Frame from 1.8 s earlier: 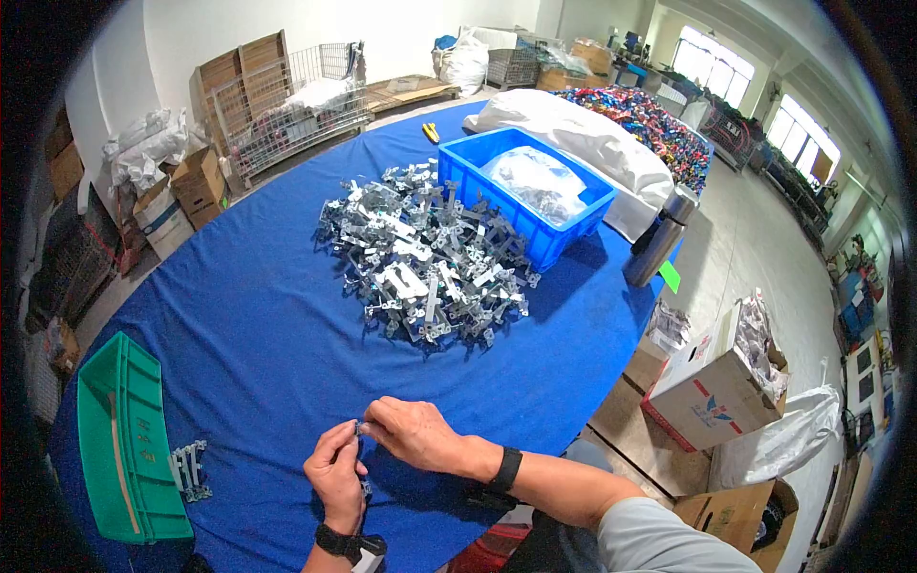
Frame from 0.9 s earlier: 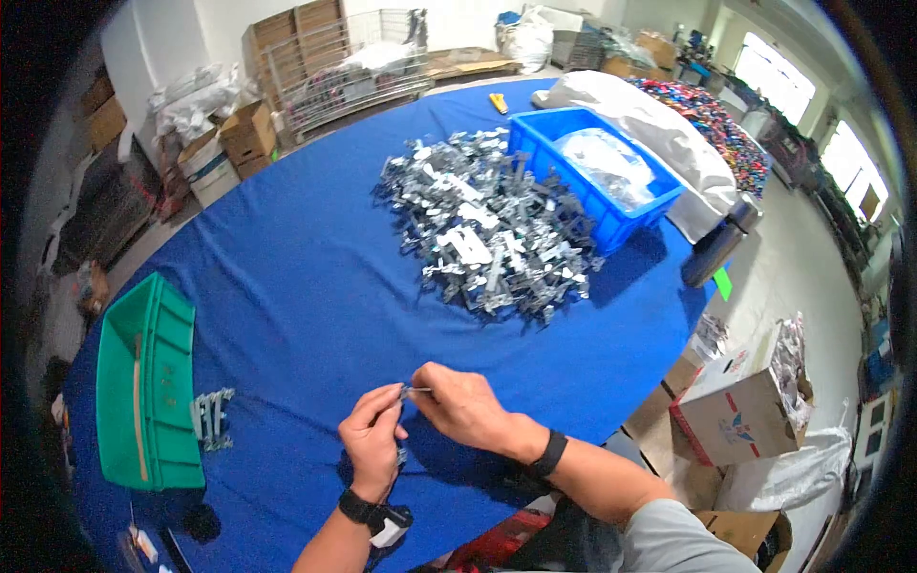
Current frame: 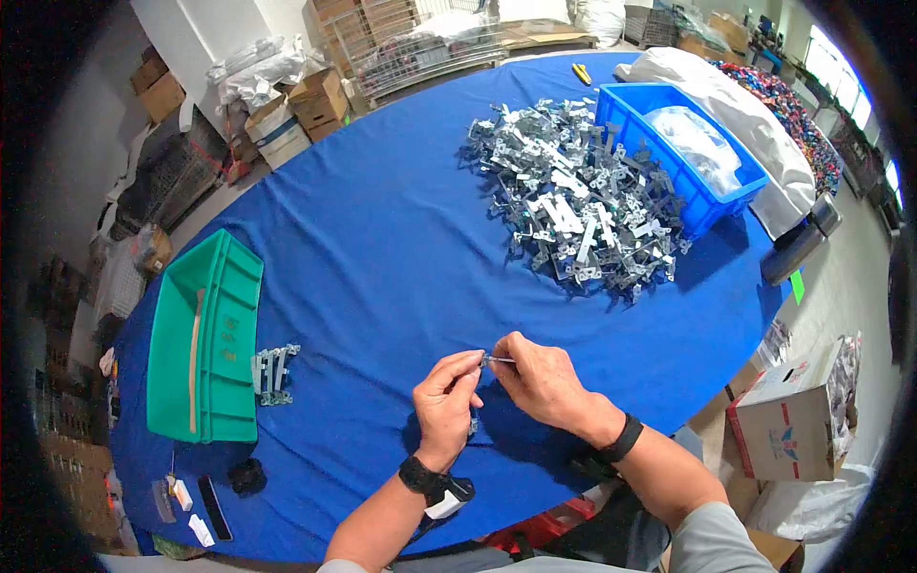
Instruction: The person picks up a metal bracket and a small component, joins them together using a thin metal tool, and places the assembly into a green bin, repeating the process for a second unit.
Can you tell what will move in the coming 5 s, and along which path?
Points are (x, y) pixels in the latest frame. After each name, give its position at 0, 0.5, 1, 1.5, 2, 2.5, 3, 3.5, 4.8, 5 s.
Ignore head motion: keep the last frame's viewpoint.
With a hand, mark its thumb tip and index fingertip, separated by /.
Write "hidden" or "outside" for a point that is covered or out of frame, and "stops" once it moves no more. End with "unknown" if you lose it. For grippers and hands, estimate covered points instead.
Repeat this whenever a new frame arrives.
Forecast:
silver metal bracket: (477, 393) (476, 393) (476, 393) (476, 392) (459, 397) (378, 386) (318, 374) (275, 363) stops
left hand: (473, 369)/(479, 355) (475, 369)/(481, 355) (475, 370)/(481, 356) (475, 369)/(482, 354) (461, 365)/(467, 352) (309, 367)/(315, 358) (292, 349)/(296, 342) (390, 343)/(397, 330) (501, 376)/(509, 366) (502, 377)/(511, 367)
right hand: (492, 364)/(505, 356) (492, 364)/(507, 360) (491, 363)/(506, 361) (493, 365)/(507, 360) (505, 358)/(520, 356) (509, 355)/(521, 351) (570, 307)/(580, 299) (578, 284)/(571, 255) (591, 264)/(582, 253) (613, 258)/(611, 251)

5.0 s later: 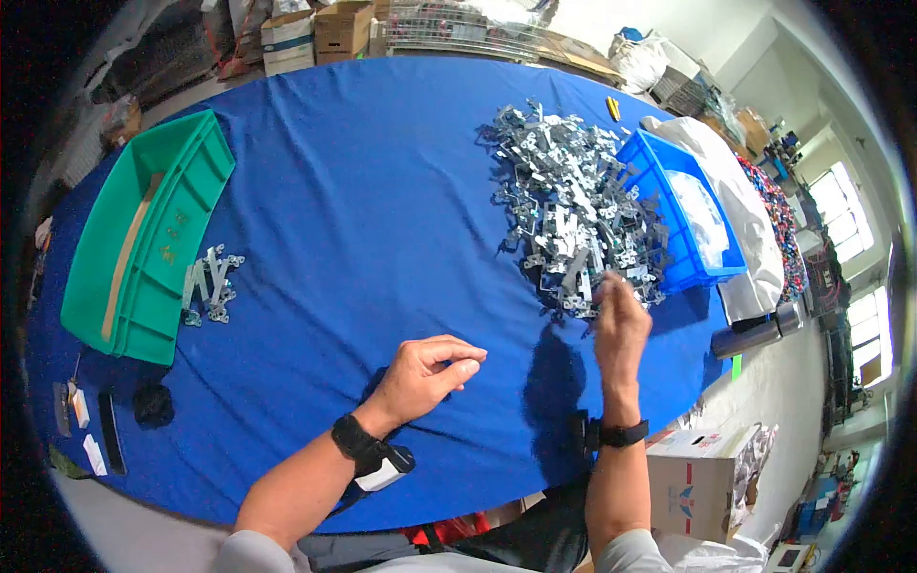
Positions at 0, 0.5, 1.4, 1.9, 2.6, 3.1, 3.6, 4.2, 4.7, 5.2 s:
silver metal bracket: hidden hidden (458, 331) (449, 331) (429, 317) (435, 322) stops
silver metal bracket: hidden hidden hidden hidden (484, 331) (469, 363) stops
silver metal bracket: hidden hidden hidden hidden (514, 304) (512, 304) (515, 286) (480, 327) stops
silver metal bracket: hidden hidden hidden hidden hidden hidden (583, 268) (583, 268) (592, 269) (599, 285)
left hand: (476, 367)/(484, 359) (474, 365)/(484, 361) (462, 349)/(461, 315) (454, 343)/(454, 317) (443, 333)/(433, 294) (448, 338)/(442, 302) (449, 338)/(444, 303) (443, 338)/(444, 307) stops
right hand: (608, 286)/(607, 278) (621, 290)/(622, 285) (593, 286)/(599, 284) (576, 292)/(587, 308) (489, 346)/(493, 364) (536, 309)/(539, 301) (532, 311)/(537, 307) (534, 306)/(551, 297) (585, 281)/(587, 287) (602, 284)/(598, 296)

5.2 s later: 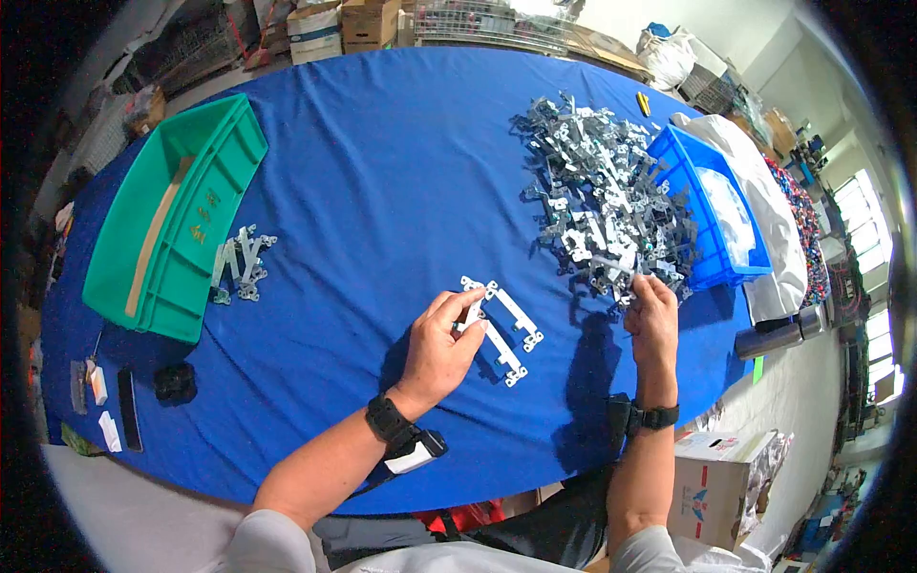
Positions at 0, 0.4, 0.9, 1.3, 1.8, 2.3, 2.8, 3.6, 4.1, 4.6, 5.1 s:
silver metal bracket: (502, 347) (502, 347) (502, 347) (502, 347) (502, 347) (502, 347) (502, 347) (502, 347) (502, 347) (503, 342) (554, 318)
silver metal bracket: (514, 311) (514, 311) (514, 311) (514, 311) (514, 311) (514, 311) (514, 311) (514, 311) (514, 311) (514, 311) (555, 294)
silver metal bracket: (630, 275) (552, 287) stops
silver metal bracket: hidden hidden (627, 262) (587, 268) (575, 296) (585, 302) stops
silver metal bracket: hidden hidden hidden hidden hidden hidden (606, 201) (578, 219) (537, 241) stops
right hand: (633, 275)/(628, 287) (571, 297)/(567, 309) (619, 271)/(632, 289) (597, 294)/(603, 300) (588, 313)/(595, 320) (600, 244)/(608, 243) (604, 220)/(617, 232) (577, 235)/(591, 245) (543, 262)/(565, 266) (501, 372)/(536, 365) (573, 335)/(590, 335)

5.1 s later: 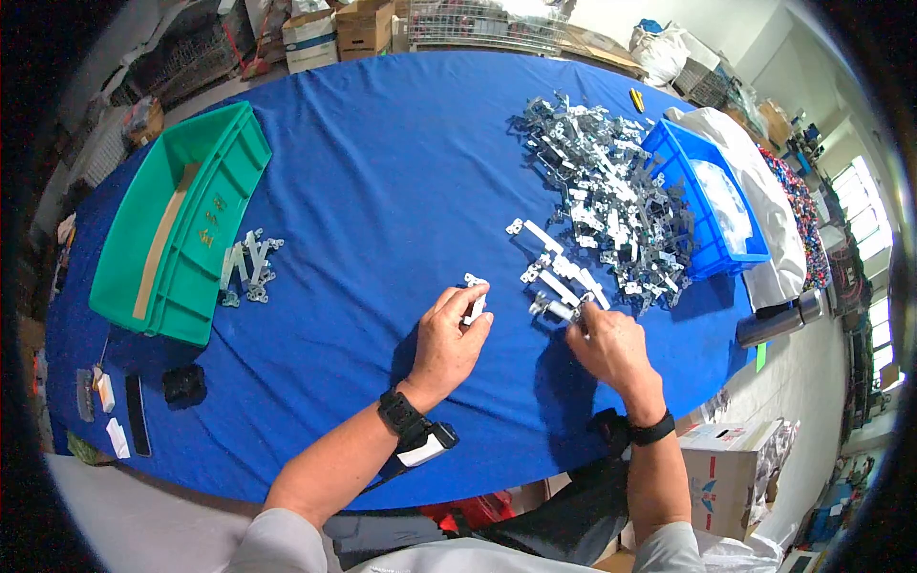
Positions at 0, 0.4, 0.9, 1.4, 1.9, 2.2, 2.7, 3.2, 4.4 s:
silver metal bracket: (477, 305) (472, 296) (472, 310) (476, 316) (464, 343) (468, 347) (469, 349) (472, 351) hidden
left hand: (485, 314)/(486, 287) (482, 311)/(473, 276) (482, 327)/(470, 288) (469, 318)/(477, 297) (467, 320)/(471, 308) (477, 319)/(481, 309) (475, 315)/(478, 303) (478, 317)/(481, 305) (573, 478)/(574, 470)
right hand: (576, 325)/(592, 325) (581, 311)/(603, 310) (525, 310)/(513, 303) (510, 327)/(510, 326) (506, 327)/(511, 325) (505, 332)/(511, 329) (508, 326)/(512, 324) (504, 323)/(511, 321) (579, 279)/(574, 282)

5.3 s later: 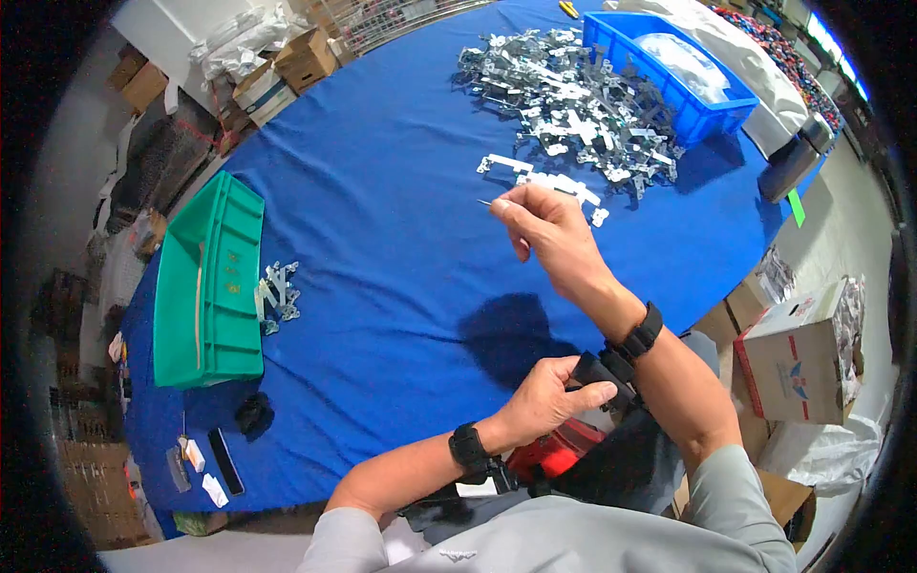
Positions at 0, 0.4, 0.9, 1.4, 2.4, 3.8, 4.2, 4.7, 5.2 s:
thin metal tool: (487, 203) (490, 227) (499, 250) (485, 246) stops
silver metal bracket: hidden (496, 331) (455, 285) (456, 288) (462, 283) stops
left hand: (609, 389)/(612, 386) (508, 317)/(518, 294) (455, 259)/(453, 239) (451, 256)/(455, 243) (458, 255)/(460, 243) stops
right hand: (497, 201)/(497, 218) (499, 230)/(503, 237) (496, 255)/(501, 253) (486, 252)/(491, 247) (487, 248)/(494, 247) (488, 255)/(493, 246) stops

